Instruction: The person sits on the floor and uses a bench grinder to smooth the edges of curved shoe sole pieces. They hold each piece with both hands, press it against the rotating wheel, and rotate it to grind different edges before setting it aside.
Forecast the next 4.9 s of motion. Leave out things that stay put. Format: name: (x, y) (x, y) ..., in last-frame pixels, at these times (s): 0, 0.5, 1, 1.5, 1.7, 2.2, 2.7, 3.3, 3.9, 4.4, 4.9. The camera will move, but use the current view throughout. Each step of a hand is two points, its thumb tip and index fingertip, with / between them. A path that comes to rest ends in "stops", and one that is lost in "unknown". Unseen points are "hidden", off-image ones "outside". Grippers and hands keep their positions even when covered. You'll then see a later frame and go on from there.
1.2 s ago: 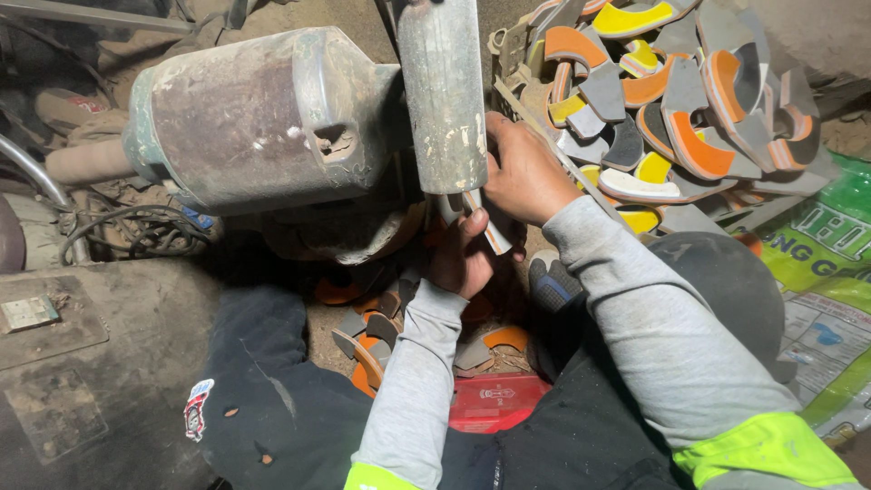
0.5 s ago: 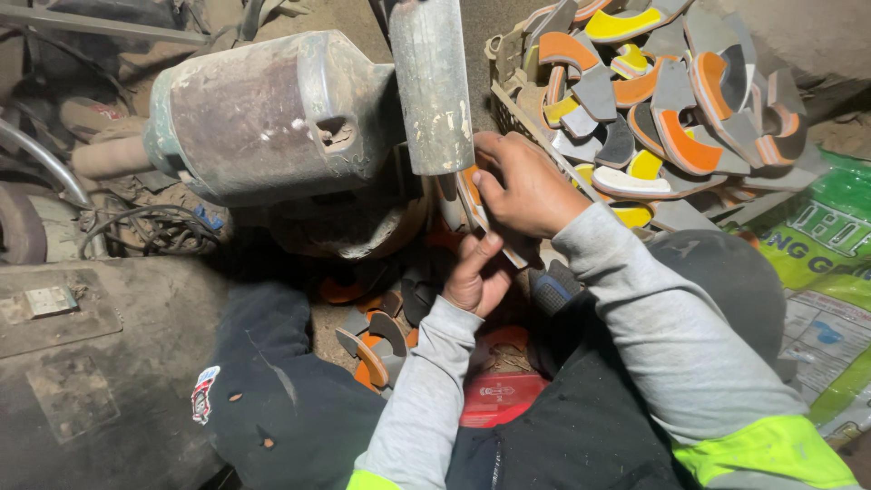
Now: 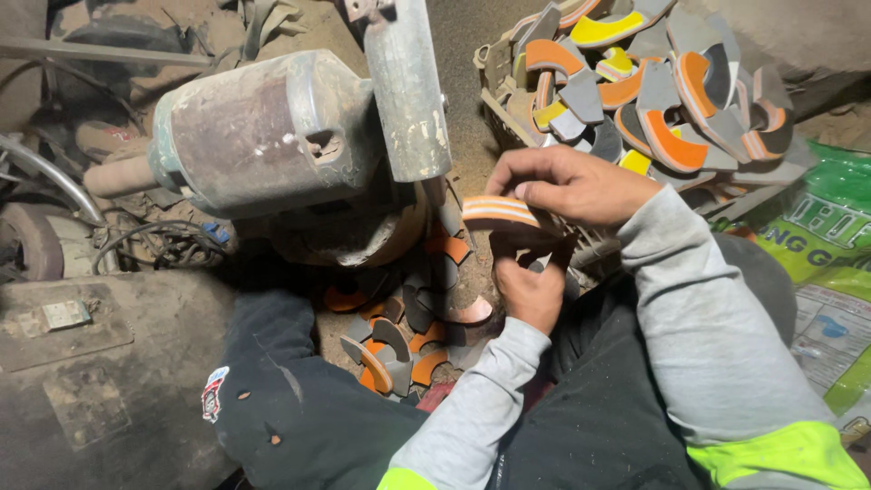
curved orange and gray sole piece: (509, 220) (506, 212) (489, 183) (479, 179) (479, 174) (485, 166) (477, 190) (485, 158) (484, 151) (482, 197) (501, 225)
left hand: (560, 251)/(538, 238) (552, 255)/(548, 254) (524, 196)/(571, 185) (563, 180)/(606, 179) (534, 176)/(594, 170) (535, 211)/(561, 197) (512, 239)/(523, 212) (489, 223)/(500, 195) (485, 217)/(494, 192) (536, 232)/(542, 215) (535, 263)/(530, 275)
right hand: (518, 199)/(489, 198) (505, 195)/(512, 163) (489, 202)/(490, 165) (502, 190)/(487, 164) (486, 189)/(488, 164) (480, 187)/(494, 161) (478, 167)/(493, 147) (478, 135)/(495, 135) (473, 128)/(492, 127) (473, 168)/(493, 163) (500, 219)/(498, 197)

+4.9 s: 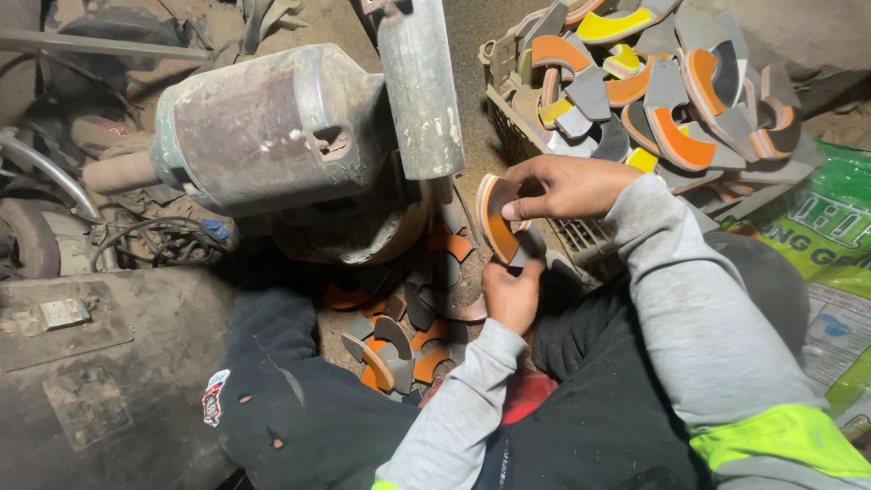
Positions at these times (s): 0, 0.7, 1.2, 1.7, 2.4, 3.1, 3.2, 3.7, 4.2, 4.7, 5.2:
curved orange and gray sole piece: (504, 222) (483, 175) (486, 166) (482, 175) (484, 126) (520, 211) (519, 213) (493, 166) (494, 177) (493, 174) (489, 161)
left hand: (537, 260)/(532, 272) (585, 181)/(605, 166) (570, 181)/(591, 170) (524, 228)/(529, 209) (485, 199)/(491, 195) (574, 249)/(568, 254) (562, 251)/(557, 255) (579, 226)/(585, 201) (567, 216)/(591, 200) (565, 215)/(586, 199) (556, 237)/(563, 207)
right hand: (504, 216)/(501, 194) (492, 188)/(499, 164) (491, 171)/(506, 154) (490, 160)/(503, 144) (471, 119)/(494, 107) (527, 217)/(511, 200) (525, 215)/(510, 193) (503, 192)/(506, 153) (509, 183)/(483, 149) (507, 179)/(489, 150) (479, 176)/(485, 143)

